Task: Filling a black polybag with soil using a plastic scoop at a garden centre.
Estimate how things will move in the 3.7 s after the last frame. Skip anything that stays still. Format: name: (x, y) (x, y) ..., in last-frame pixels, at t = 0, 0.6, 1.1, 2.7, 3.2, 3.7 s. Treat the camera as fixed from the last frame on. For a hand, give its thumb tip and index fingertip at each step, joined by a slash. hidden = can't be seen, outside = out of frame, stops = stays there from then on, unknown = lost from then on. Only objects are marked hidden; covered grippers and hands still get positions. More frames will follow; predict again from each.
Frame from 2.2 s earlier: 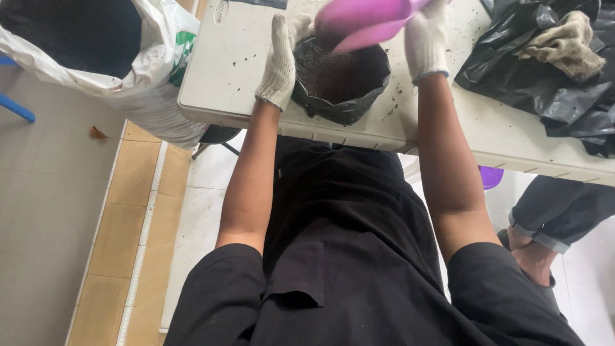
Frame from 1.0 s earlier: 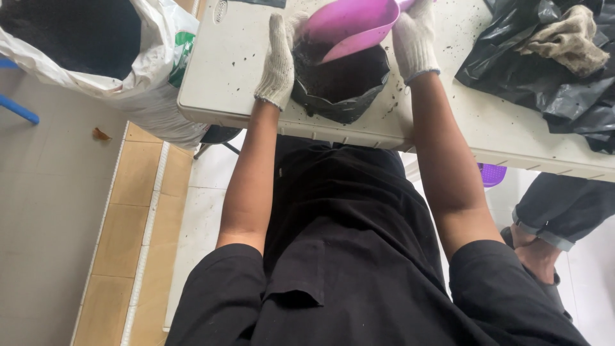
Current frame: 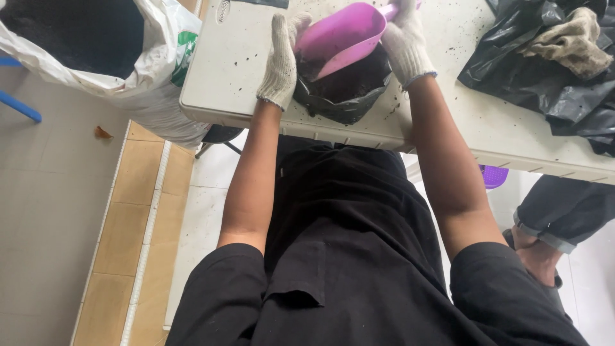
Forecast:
pink plastic scoop: (346, 35) (353, 28) (351, 34) (357, 28) stops
left hand: (273, 18)/(305, 13) (276, 19)/(297, 14) (276, 20)/(310, 16) (277, 22)/(290, 16) (278, 21)/(299, 16) (278, 22)/(298, 18)
right hand: (377, 25)/(388, 6) (379, 13)/outside (378, 19)/(394, 9) (392, 11)/(409, 13) (403, 11)/(415, 9) (389, 9)/(406, 2)

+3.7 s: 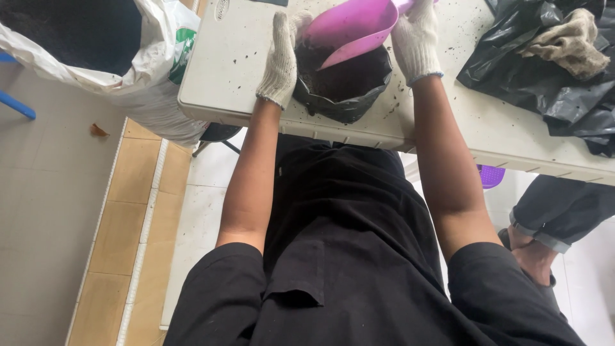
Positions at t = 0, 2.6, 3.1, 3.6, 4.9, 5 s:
pink plastic scoop: (356, 26) (375, 18) (361, 23) (357, 26) (367, 16) (355, 26)
left hand: (276, 18)/(296, 14) (278, 20)/(310, 16) (276, 21)/(300, 17) (277, 22)/(299, 17) (276, 24)/(279, 15) (279, 29)/(277, 15)
right hand: (387, 7)/outside (429, 20)/(431, 4) (402, 19)/(414, 9) (395, 18)/(405, 2) (404, 6)/outside (400, 13)/(406, 5)

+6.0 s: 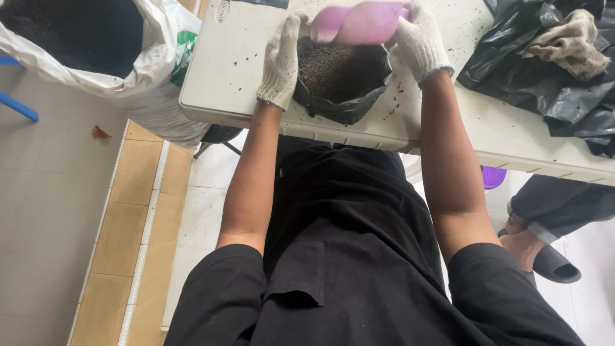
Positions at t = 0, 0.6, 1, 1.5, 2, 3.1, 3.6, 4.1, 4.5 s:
pink plastic scoop: (363, 23) (396, 27) (433, 25) (407, 21) (369, 39) (426, 12) (359, 15) (360, 17) (358, 25)
black polybag with soil: (342, 77) (342, 75) (341, 75) (341, 74) (340, 78) (328, 59) (328, 61) (336, 67) (339, 71)
left hand: (296, 38)/(299, 15) (308, 41)/(318, 26) (304, 43)/(315, 36) (305, 43)/(315, 32) (302, 33)/(315, 28) (283, 51)/(279, 61) (258, 15)/(274, 10) (271, 24)/(293, 22) (281, 27)/(293, 19)
right hand: (386, 18)/(391, 23) (450, 13)/(440, 12) (494, 6)/(483, 7) outside/(459, 10) (415, 7)/outside (426, 17)/(433, 24) (417, 17)/(413, 3) (397, 5)/outside (397, 7)/(414, 9)

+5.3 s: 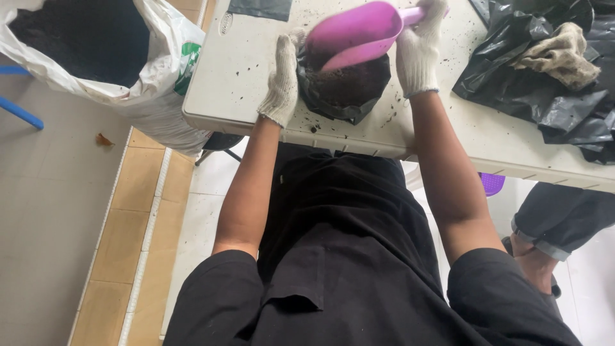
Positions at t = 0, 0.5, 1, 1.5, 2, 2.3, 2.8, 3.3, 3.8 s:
pink plastic scoop: (357, 34) (361, 28) (354, 40) (358, 32) (357, 46) (361, 50) (369, 44) (366, 54) (365, 46)
right hand: (402, 26)/(418, 12) (404, 24)/(422, 3) (401, 31)/(409, 12) (400, 26)/(414, 18) (413, 24)/(410, 16) (401, 26)/(402, 19) (428, 38)/(406, 29) (397, 24)/(412, 11) (407, 22)/(413, 16)

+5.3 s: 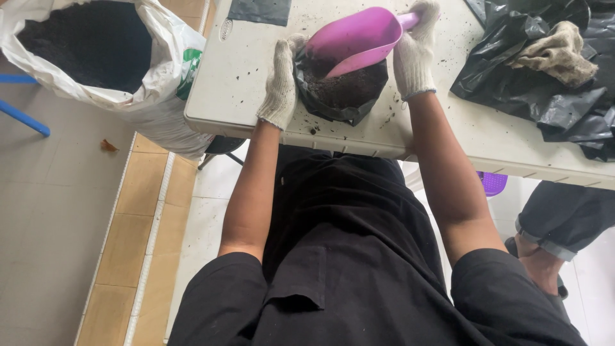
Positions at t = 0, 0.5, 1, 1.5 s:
pink plastic scoop: (357, 39) (351, 49) (350, 50) (362, 41)

